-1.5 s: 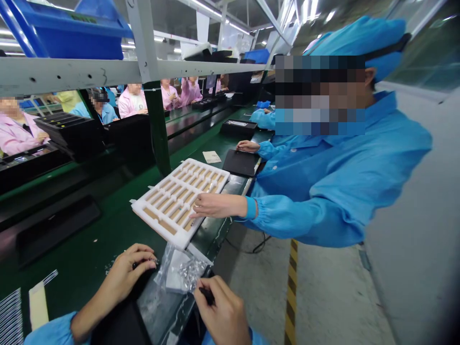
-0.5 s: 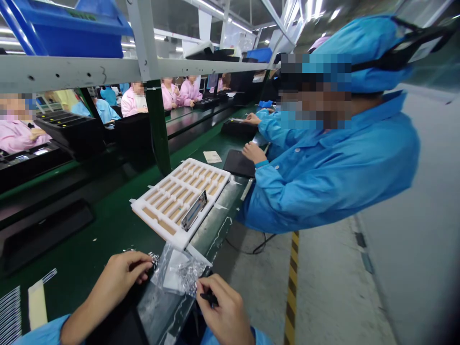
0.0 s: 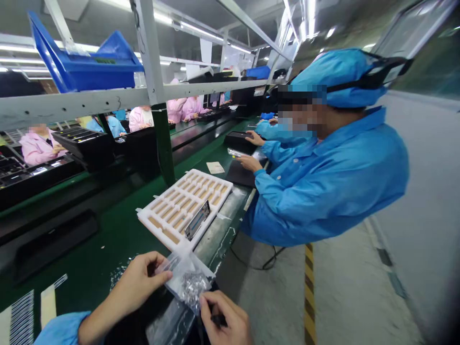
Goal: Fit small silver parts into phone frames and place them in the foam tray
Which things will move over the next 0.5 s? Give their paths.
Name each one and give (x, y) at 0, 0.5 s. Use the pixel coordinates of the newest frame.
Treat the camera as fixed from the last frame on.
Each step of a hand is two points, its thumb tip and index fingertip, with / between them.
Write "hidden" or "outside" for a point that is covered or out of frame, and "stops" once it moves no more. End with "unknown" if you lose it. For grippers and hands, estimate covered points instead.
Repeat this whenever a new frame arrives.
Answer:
clear plastic bag of silver parts: (187, 279) (173, 275)
black tweezers: (218, 319) (196, 305)
left hand: (174, 273)/(169, 273) (162, 262)/(156, 270)
right hand: (203, 297)/(198, 305) (188, 292)/(181, 298)

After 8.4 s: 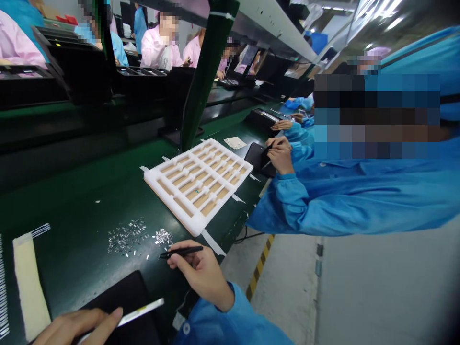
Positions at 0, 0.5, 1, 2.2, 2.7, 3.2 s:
black tweezers: (181, 252) (179, 252) (195, 272) (151, 300) (154, 306) (151, 324)
right hand: (168, 254)/(168, 249) (168, 256)/(168, 253) (179, 279)/(175, 273) (130, 313)/(130, 309) (137, 314)/(130, 314) (135, 325)/(121, 322)

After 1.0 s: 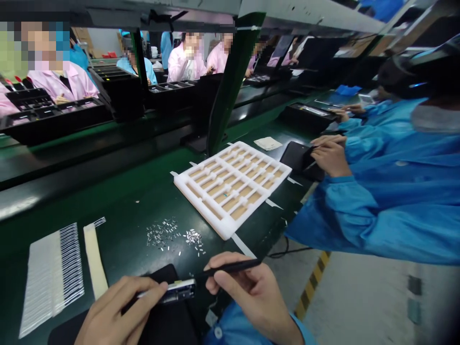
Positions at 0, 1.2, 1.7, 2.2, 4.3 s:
black tweezers: (229, 268) (187, 288) (190, 293) (188, 307) (193, 317)
right hand: (214, 272)/(209, 266) (171, 294)/(170, 292) (176, 297)/(170, 295) (175, 305)/(164, 299) (186, 293)/(175, 301)

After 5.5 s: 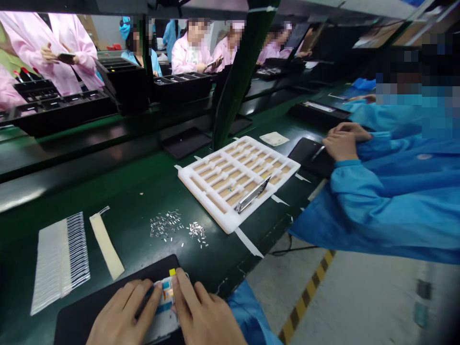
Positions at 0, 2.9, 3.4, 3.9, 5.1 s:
black tweezers: hidden (195, 234) (194, 233) (212, 260) (185, 274)
phone frame with blue strips: (253, 195) hidden hidden (159, 304) (158, 311)
right hand: (177, 299)/(172, 278) (184, 233)/(184, 231) (180, 230)/(183, 230) (190, 264)/(188, 263) (172, 277)/(168, 279)

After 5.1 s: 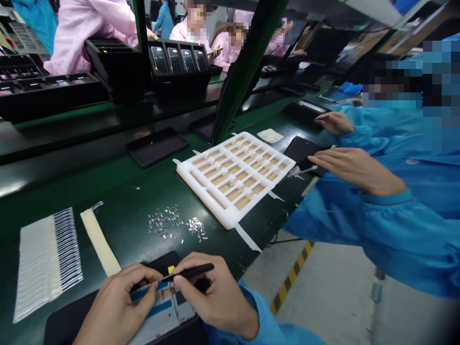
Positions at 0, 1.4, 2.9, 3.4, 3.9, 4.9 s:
black tweezers: (188, 273) (188, 325) (217, 287) (206, 329) (190, 303) (214, 293)
phone frame with blue strips: (158, 310) (159, 306) (164, 318) (163, 314) (155, 313) (156, 305)
left hand: (156, 281)/(164, 281) (156, 281)/(167, 272) (102, 219)/(95, 216) (146, 309)/(151, 283) (140, 313)/(142, 284) unknown
right hand: (175, 277)/(170, 279) (180, 310)/(165, 297) (202, 285)/(193, 283) (189, 297)/(177, 294) (186, 283)/(173, 289) (176, 290)/(169, 276)

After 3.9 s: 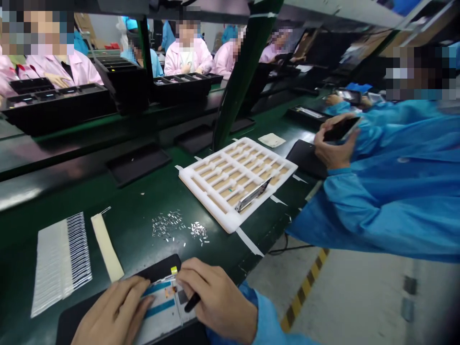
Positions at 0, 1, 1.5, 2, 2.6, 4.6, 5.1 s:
black tweezers: (192, 303) (214, 293) (226, 288) (228, 262) (233, 257) (206, 243) (208, 241)
phone frame with blue strips: (158, 310) (160, 303) (144, 219) (133, 160) (101, 177) stops
right hand: (188, 284)/(176, 289) (179, 291)/(172, 277) (211, 274)/(200, 268) (243, 249)/(216, 257) (247, 249)/(216, 248) (197, 241)/(193, 240) (198, 240)/(196, 237)

